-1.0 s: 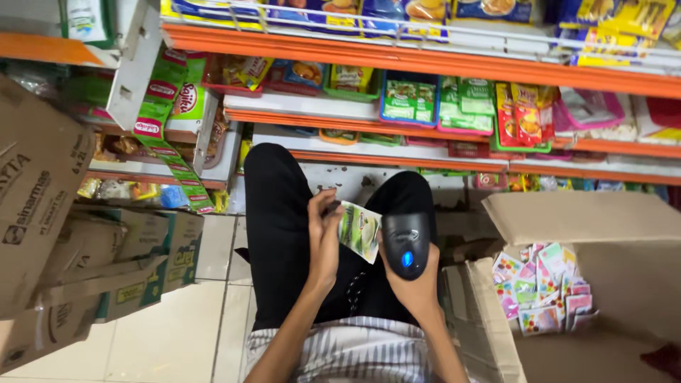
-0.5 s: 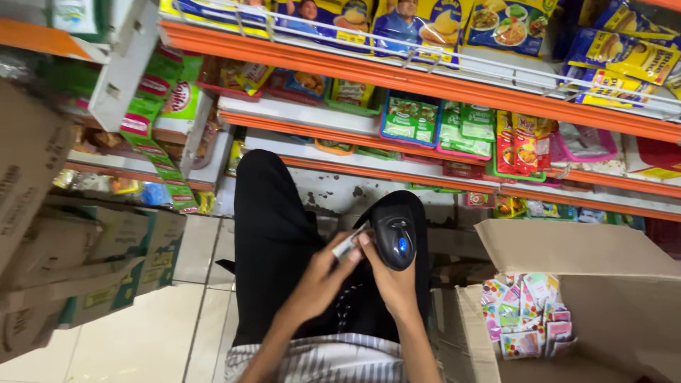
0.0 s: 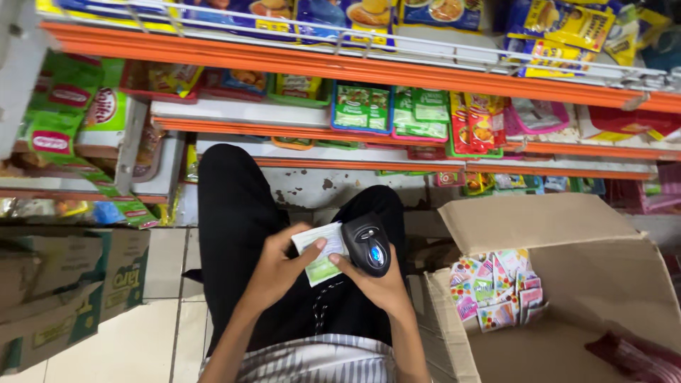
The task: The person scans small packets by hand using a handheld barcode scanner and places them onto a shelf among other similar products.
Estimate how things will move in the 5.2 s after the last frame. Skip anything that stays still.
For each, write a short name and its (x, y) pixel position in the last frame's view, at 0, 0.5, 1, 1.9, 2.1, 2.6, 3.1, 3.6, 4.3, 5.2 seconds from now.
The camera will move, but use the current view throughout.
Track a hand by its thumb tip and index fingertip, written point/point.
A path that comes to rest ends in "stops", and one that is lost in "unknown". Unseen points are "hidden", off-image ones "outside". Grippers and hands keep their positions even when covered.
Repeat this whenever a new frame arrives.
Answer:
black handheld barcode scanner: (366, 245) (375, 243) (387, 243) (400, 268) (390, 289) (358, 308) (405, 304) (426, 325) outside outside
small green and white packet: (321, 253) (317, 244) (326, 225) (263, 197) (337, 221) (329, 231) (191, 217) (343, 303) outside outside
left hand: (323, 243)/(322, 242) (294, 222)/(292, 227) (320, 214)/(316, 212) (301, 192)/(305, 193) (330, 187)/(317, 189) (323, 209)/(313, 212) (279, 222)/(283, 227) (360, 298)/(358, 278) (416, 27)/outside outside
right hand: (332, 258)/(341, 251) (347, 250)/(357, 254) (357, 246)/(369, 253) (365, 268)/(381, 265) (364, 294)/(379, 290) (364, 326)/(365, 310) (370, 305)/(385, 308) (383, 317)/(400, 288) (478, 12)/(504, 10) outside

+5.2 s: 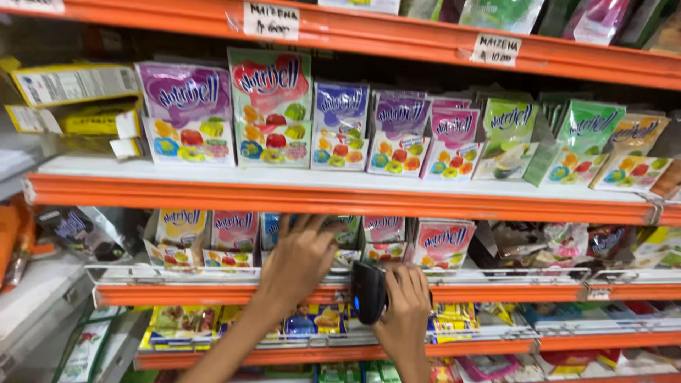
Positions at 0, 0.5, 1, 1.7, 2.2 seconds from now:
black handheld barcode scanner: (368, 292) outside outside outside outside
small green and white packet: (344, 230) (343, 215) hidden hidden hidden
left hand: (335, 246)/(342, 225) (365, 303)/(374, 291) outside outside outside
right hand: (374, 294)/(384, 270) outside outside outside outside

